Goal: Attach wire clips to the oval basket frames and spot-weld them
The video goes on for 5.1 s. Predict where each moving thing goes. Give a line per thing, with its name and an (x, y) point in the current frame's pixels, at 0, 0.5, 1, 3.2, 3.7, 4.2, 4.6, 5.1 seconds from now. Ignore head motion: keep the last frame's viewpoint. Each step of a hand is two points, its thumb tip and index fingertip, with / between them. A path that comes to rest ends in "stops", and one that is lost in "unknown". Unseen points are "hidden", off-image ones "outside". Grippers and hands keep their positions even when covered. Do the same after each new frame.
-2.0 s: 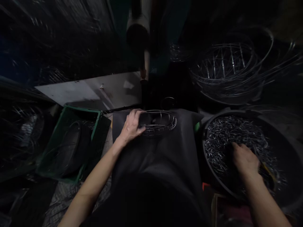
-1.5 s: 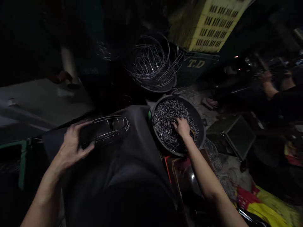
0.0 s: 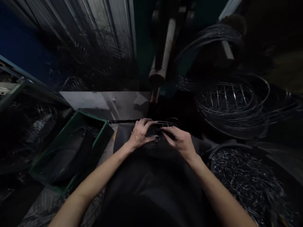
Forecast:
oval wire basket frame: (159, 131) (163, 135) (163, 128) hidden hidden hidden (165, 138) (166, 133)
small wire clip: (161, 129) (160, 135) (157, 131) hidden hidden hidden hidden hidden
small wire clip: hidden hidden hidden hidden hidden hidden (199, 159) (170, 135)
left hand: (154, 135)/(155, 123) (155, 142)/(159, 128) (152, 133)/(154, 121) unknown
right hand: (166, 137)/(162, 131) (167, 143)/(159, 135) (164, 135)/(154, 132) (224, 157)/(229, 157) (206, 147)/(212, 148) (178, 152)/(174, 148) (198, 165)/(197, 162) (180, 140)/(175, 134)

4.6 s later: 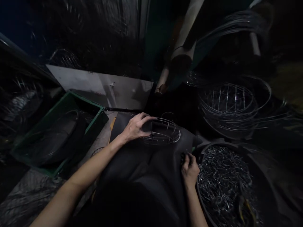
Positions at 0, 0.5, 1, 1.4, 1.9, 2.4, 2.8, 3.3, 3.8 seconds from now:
oval wire basket frame: (161, 131) (162, 126) (162, 122) (161, 120) (163, 117) (164, 115) (164, 113) (166, 110) (170, 110)
small wire clip: (187, 152) (167, 129) (157, 122) (158, 122) (159, 119) (159, 117) (160, 116) (162, 113) (166, 113)
left hand: (149, 132)/(154, 121) (153, 128)/(159, 116) (150, 125)/(155, 112) (151, 124)/(155, 112) (150, 124)/(154, 111) (150, 121)/(154, 109) (152, 120)/(156, 107) (154, 117)/(157, 104) (157, 116)/(160, 104)
right hand: (185, 157)/(185, 154) (175, 134)/(171, 128) (162, 127)/(159, 122) (162, 124)/(159, 121) (162, 122)/(158, 118) (163, 121)/(158, 116) (164, 119)/(159, 115) (165, 116)/(161, 112) (169, 117)/(164, 113)

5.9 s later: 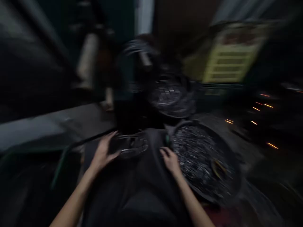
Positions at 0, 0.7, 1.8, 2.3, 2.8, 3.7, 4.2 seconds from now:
oval wire basket frame: (129, 144) (146, 141) (139, 122) (137, 117) stops
small wire clip: hidden (140, 142) (135, 124) (134, 121) (133, 120) (138, 121) (136, 120)
left hand: (127, 142)/(124, 130) (137, 148)/(138, 134) (130, 132)/(129, 119) (129, 127)/(129, 115) stops
right hand: (149, 150)/(146, 150) (148, 146)/(141, 142) (143, 128)/(135, 129) (141, 125)/(133, 124) (140, 123)/(132, 123) (141, 122)/(140, 121) (136, 122)/(137, 123)

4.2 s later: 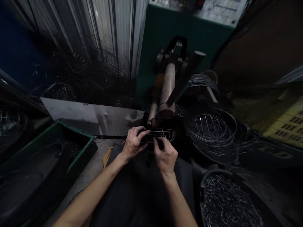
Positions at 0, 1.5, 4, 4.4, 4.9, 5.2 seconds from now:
oval wire basket frame: (158, 136) (156, 133) (155, 146) stops
small wire clip: hidden hidden hidden (172, 160) (153, 144) (153, 143)
left hand: (147, 141)/(150, 131) (146, 139)/(149, 127) (141, 147)/(144, 136) (144, 149)/(149, 136) stops
right hand: (156, 139)/(156, 140) (156, 137)/(156, 136) (212, 192)/(216, 185) (178, 173)/(175, 166) (157, 154)/(153, 145) (159, 151)/(151, 146)

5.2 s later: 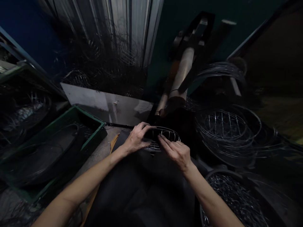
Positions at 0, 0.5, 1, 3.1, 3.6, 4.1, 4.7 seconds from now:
oval wire basket frame: (162, 139) (165, 130) (164, 125) (163, 151) (161, 148) (161, 144) (163, 136)
small wire clip: (159, 135) (161, 129) (161, 124) hidden hidden hidden hidden
small wire clip: hidden hidden hidden hidden (160, 148) (155, 143) (157, 135)
left hand: (149, 140)/(155, 128) (151, 135)/(157, 123) (152, 130)/(158, 119) (150, 149)/(155, 138) (152, 147)/(156, 136) (151, 145)/(155, 135) (150, 138)/(153, 127)
right hand: (164, 143)/(156, 137) (165, 139)/(157, 133) (166, 133)/(157, 128) (225, 203)/(220, 201) (166, 157)/(164, 145) (161, 150)/(156, 144) (163, 142)/(155, 139)

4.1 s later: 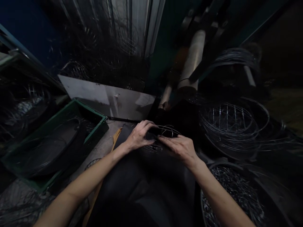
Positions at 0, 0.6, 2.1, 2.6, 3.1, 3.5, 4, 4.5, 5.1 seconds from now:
oval wire basket frame: (163, 137) (165, 129) hidden (158, 124) (157, 143) (164, 145) (165, 140) (165, 138) (166, 132)
small wire clip: (158, 136) (159, 129) hidden hidden hidden hidden hidden hidden hidden
small wire clip: hidden hidden hidden hidden hidden (173, 160) (161, 137) (159, 136) (161, 132)
left hand: (153, 139)/(158, 128) (152, 131)/(156, 121) unknown
right hand: (163, 143)/(158, 138) (165, 136)/(157, 133) (172, 139)/(170, 129) unknown

